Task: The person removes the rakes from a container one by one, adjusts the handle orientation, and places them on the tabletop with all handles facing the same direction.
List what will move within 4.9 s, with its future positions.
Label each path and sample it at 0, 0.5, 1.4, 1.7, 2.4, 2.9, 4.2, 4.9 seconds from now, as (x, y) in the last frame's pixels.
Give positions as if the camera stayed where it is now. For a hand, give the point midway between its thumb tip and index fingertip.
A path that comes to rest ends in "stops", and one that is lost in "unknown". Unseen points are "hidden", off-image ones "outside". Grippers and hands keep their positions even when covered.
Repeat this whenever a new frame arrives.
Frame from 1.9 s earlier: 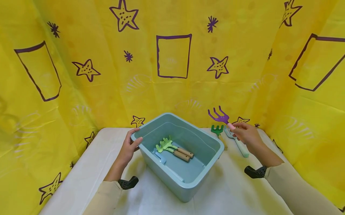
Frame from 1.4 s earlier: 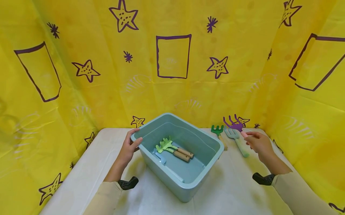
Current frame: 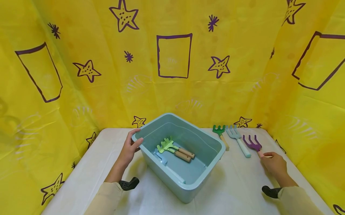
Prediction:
purple rake with pink handle: (259, 152) (259, 153) (256, 145) (254, 143) stops
right hand: (264, 156) (265, 166) (263, 158) (261, 155) (262, 149) (257, 133) (195, 106) (168, 121)

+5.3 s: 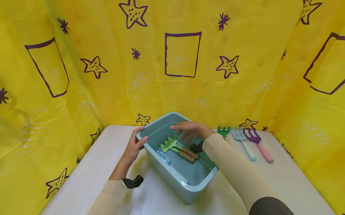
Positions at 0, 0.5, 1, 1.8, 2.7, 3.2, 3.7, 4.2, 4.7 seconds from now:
light green rake with wooden handle: (182, 149) (182, 149) (182, 149) (180, 151) (181, 145) (177, 138) (176, 129) (184, 120) (201, 116)
right hand: (170, 128) (173, 137) (176, 148) (175, 155) (179, 147) (178, 141) (176, 133) (186, 124) (204, 121)

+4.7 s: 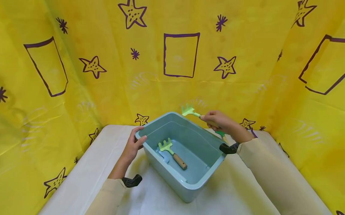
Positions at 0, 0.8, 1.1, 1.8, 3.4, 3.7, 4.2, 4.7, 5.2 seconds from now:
light green rake with wooden handle: (199, 116) (228, 128) (235, 133) hidden (281, 159) (282, 160) (280, 157) (277, 152) (276, 151)
right hand: (202, 121) (230, 134) (237, 138) unknown

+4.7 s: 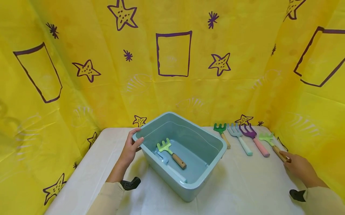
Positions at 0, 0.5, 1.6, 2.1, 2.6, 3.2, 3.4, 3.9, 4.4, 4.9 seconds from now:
light green rake with wooden handle: (274, 147) (273, 146) hidden (261, 146) stops
right hand: (284, 159) (282, 156) (249, 123) (223, 116) (192, 114) (171, 120) (167, 121) (165, 130) (165, 149) (169, 159)

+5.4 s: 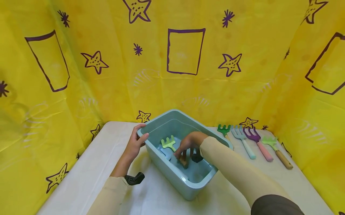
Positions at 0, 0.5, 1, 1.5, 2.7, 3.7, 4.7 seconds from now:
light green rake with wooden handle: (176, 152) (178, 149) (181, 145) (181, 143) (184, 123) (224, 125) (244, 154)
right hand: (175, 158) (175, 152) (180, 146) (181, 144) (185, 127) (225, 129) (245, 158)

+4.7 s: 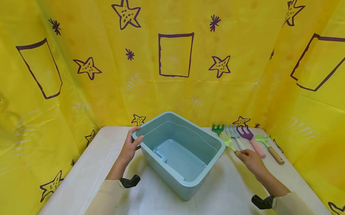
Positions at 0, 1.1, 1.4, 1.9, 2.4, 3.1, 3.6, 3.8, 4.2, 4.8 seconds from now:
light green rake with wooden handle: (236, 151) (235, 166) (233, 167) stops
right hand: (237, 155) (237, 172) (235, 173) (235, 170) (235, 149) (210, 122) (183, 124) (176, 128) (166, 137) (158, 146)

